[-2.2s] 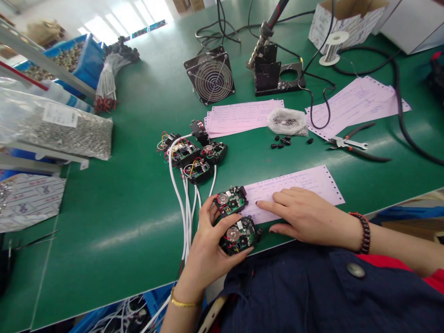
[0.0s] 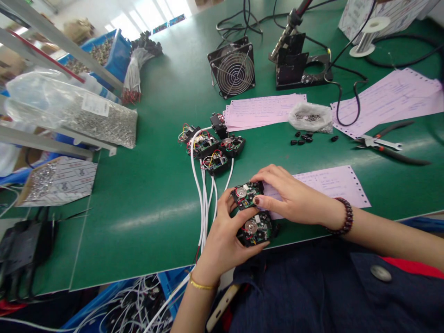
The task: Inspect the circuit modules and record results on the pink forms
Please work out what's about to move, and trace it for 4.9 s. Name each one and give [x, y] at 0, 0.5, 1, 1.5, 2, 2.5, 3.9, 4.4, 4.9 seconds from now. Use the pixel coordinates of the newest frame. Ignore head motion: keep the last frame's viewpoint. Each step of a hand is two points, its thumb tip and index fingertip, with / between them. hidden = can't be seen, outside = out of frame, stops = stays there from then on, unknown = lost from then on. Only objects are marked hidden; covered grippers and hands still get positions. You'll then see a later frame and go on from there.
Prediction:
right hand: [255, 200]/[251, 187] [254, 201]/[249, 185] [283, 211]/[268, 213] [301, 219]/[276, 212] [307, 206]/[287, 190] [299, 234]/[287, 200] [273, 237]/[258, 207] [292, 252]/[267, 223] [289, 296]/[269, 250]

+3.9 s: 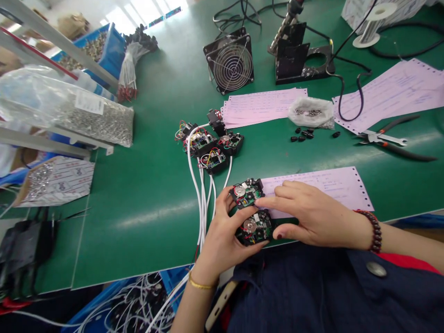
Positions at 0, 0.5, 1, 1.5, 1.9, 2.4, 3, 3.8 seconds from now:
right hand: [273, 237]/[257, 206] [292, 253]/[267, 223] [289, 298]/[268, 249] [313, 210]/[301, 195] [304, 216]/[293, 196] [307, 211]/[294, 197] [302, 207]/[293, 197] [282, 211]/[274, 202]

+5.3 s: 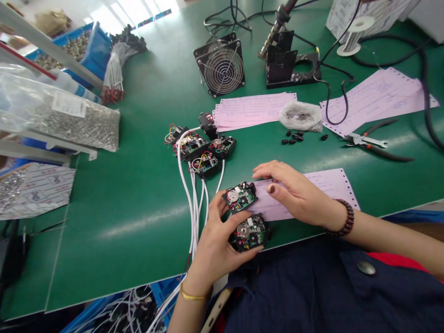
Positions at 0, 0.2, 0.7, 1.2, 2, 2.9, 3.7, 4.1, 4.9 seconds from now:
right hand: [267, 192]/[254, 183] [304, 181]/[287, 193] [307, 219]/[300, 216] [306, 213]/[298, 213] [300, 209]/[296, 210] [263, 233]/[257, 202] [294, 209]/[281, 212] [290, 220]/[280, 222] [298, 185]/[281, 195]

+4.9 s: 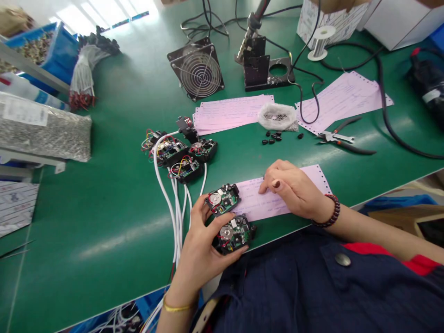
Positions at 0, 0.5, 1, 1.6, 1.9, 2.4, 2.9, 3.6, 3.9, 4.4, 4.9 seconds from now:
left hand: [238, 240]/[234, 218] [238, 241]/[234, 218] [242, 244]/[236, 218] stops
right hand: [274, 184]/[263, 195] [270, 188]/[261, 195] [282, 228]/[280, 221] [277, 301]/[277, 269] [269, 293]/[273, 266] [267, 266]/[260, 233] [260, 268]/[257, 234] [264, 251]/[254, 217] [257, 250]/[249, 213] [252, 247]/[246, 212] [285, 262]/[279, 242]

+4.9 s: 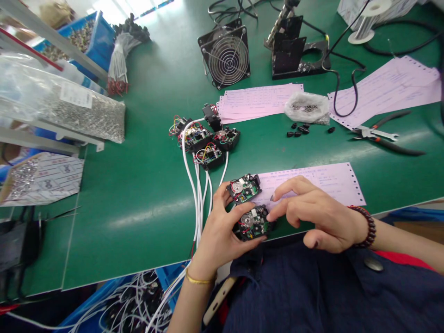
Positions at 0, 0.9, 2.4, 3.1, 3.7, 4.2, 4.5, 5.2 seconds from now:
black circuit module: [244, 189] [241, 187] [258, 193] [259, 194] [254, 191] [258, 192] [260, 195] [262, 191]
black circuit module: [252, 222] [249, 222] [265, 228] [268, 229] [265, 222] [272, 220] [275, 221] [278, 219]
left hand: [259, 234]/[254, 207] [253, 226]/[250, 207] [269, 239]/[262, 212] [268, 239]/[267, 215] [251, 226]/[263, 210] [256, 226]/[272, 207] [257, 222]/[276, 206] [259, 227]/[274, 204]
right hand: [312, 253]/[301, 234] [326, 180]/[305, 189] [326, 180]/[322, 190] [325, 177]/[322, 189] stops

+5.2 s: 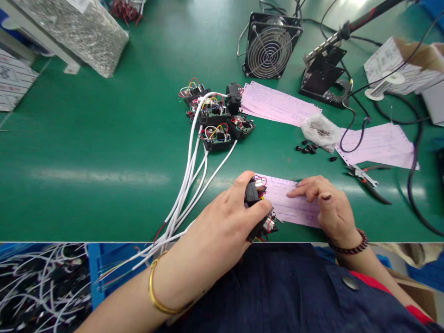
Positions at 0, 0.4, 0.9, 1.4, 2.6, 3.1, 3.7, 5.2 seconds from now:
black circuit module: [256, 191] [257, 191] [251, 187] [251, 189] [249, 188] [252, 191] [253, 196] [247, 198]
black circuit module: [264, 224] [263, 221] [253, 218] [248, 219] [248, 222] [250, 224] [252, 228] [241, 232]
pink paper form: [293, 201] [293, 201] [303, 206] [305, 206] [305, 206] [305, 206] [305, 206] [290, 196]
left hand: [241, 227]/[265, 208] [238, 216]/[268, 204] [250, 219]/[265, 206] [244, 221]/[260, 207] [247, 221]/[262, 208] [242, 223]/[262, 211] [237, 223]/[263, 216] [239, 232]/[246, 214]
right hand: [324, 195]/[311, 206] [292, 234]/[280, 216] [274, 219]/[266, 228] [274, 222]/[264, 231] [269, 206]/[261, 194] [271, 197]/[262, 178] [265, 196]/[253, 185] [298, 219]/[288, 213]

